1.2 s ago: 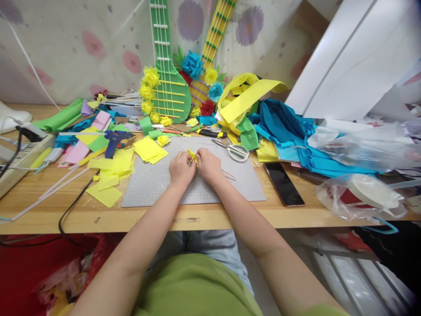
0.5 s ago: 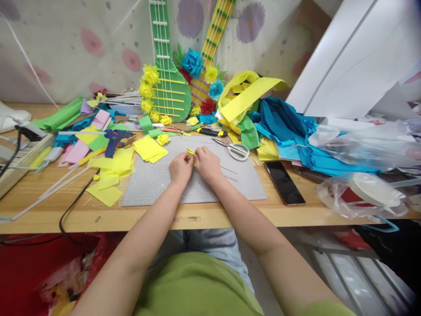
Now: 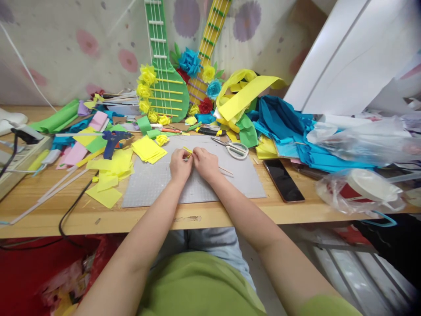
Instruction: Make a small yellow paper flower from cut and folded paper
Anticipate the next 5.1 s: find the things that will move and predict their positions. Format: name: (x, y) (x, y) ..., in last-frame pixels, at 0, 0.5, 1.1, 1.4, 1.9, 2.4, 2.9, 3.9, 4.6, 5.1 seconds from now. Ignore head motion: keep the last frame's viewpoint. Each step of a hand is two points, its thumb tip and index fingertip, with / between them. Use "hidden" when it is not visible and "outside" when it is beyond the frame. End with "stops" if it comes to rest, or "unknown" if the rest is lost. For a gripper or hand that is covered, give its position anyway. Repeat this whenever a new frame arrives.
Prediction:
left hand: (191, 155)/(189, 157) (190, 155)/(186, 153) (188, 155)/(182, 155) (187, 155)/(180, 156) (187, 156)/(181, 156) (189, 157)/(184, 157) (188, 157)/(188, 156) (188, 160)/(188, 158) (191, 159)/(189, 156) (191, 158)/(189, 162)

